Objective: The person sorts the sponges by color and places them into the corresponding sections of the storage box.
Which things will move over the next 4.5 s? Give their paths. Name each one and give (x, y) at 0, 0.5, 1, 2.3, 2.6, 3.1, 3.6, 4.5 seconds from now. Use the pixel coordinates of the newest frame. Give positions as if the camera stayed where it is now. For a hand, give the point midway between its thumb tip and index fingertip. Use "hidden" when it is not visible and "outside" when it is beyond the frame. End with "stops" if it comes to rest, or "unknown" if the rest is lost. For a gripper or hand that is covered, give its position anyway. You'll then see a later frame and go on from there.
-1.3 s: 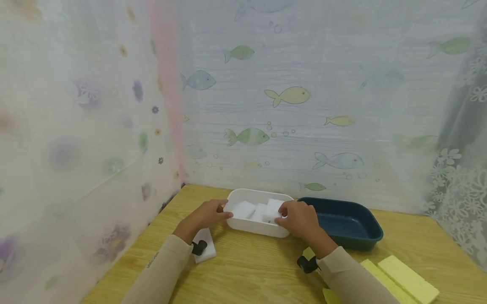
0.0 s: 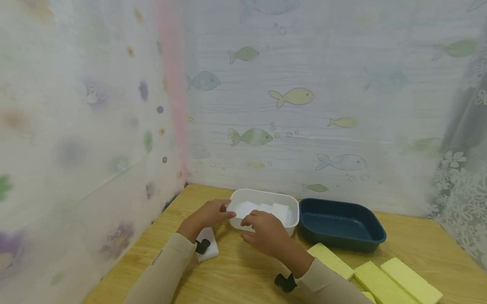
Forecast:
white sponge: (209, 245) (209, 245) (208, 244) (216, 248) (220, 251) (227, 253) (238, 253) (242, 250)
right hand: (239, 231) (218, 245) (212, 247) (222, 252) (226, 255) (234, 258) (244, 259) (248, 255)

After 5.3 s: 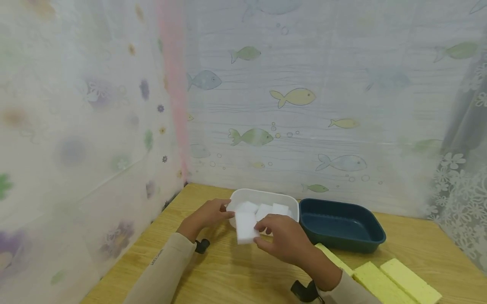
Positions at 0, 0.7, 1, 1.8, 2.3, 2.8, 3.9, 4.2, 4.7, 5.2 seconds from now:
white sponge: (247, 226) (255, 204) (253, 206) (255, 210) (260, 210) stops
right hand: (253, 237) (257, 213) (255, 213) (255, 215) (265, 212) (299, 213) (362, 221) stops

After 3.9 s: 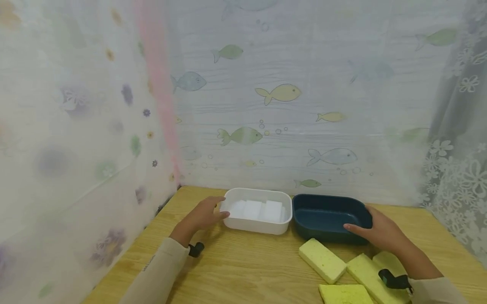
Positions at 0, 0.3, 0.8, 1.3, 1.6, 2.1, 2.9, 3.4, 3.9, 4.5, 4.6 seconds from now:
pale yellow sponge: (323, 260) (323, 260) (323, 260) (325, 259) (320, 266) (320, 260) (323, 221) (323, 215) (321, 218) stops
left hand: (226, 205) (245, 207) (300, 247) (305, 259) (301, 264) (304, 258) (306, 224) (308, 216) (307, 218) (311, 216) (312, 215)

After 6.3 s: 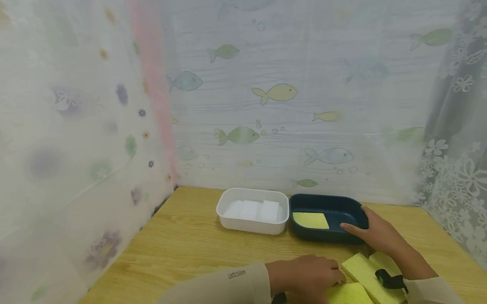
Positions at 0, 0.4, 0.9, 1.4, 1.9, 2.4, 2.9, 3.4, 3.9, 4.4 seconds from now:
thin bright yellow sponge: (347, 294) (341, 291) (330, 265) (325, 232) (325, 215) (317, 213) (316, 217) stops
left hand: (338, 296) (332, 290) (321, 264) (316, 233) (315, 216) (308, 215) (307, 217) (323, 219) (336, 231) (355, 286)

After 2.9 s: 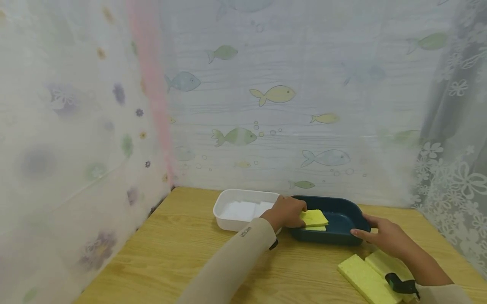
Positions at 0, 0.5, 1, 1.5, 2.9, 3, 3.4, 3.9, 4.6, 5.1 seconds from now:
yellow sponge: (366, 279) (366, 279) (366, 279) (363, 288) (325, 280) (323, 279) (321, 271) (321, 245) (320, 219) (315, 215)
left hand: (304, 218) (319, 221) (333, 233) (351, 288) (306, 275) (305, 274) (308, 261) (309, 240) (310, 218) (304, 215)

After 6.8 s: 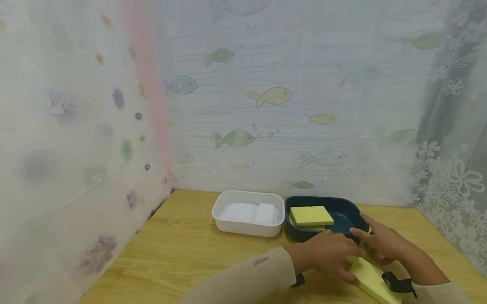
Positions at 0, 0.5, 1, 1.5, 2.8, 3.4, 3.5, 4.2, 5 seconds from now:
pale yellow sponge: (374, 281) (373, 282) (364, 280) (353, 276) (333, 226) (331, 202) (331, 200) (342, 205) (345, 215)
left hand: (359, 270) (355, 281) (346, 280) (334, 277) (326, 228) (322, 204) (322, 203) (333, 207) (334, 218)

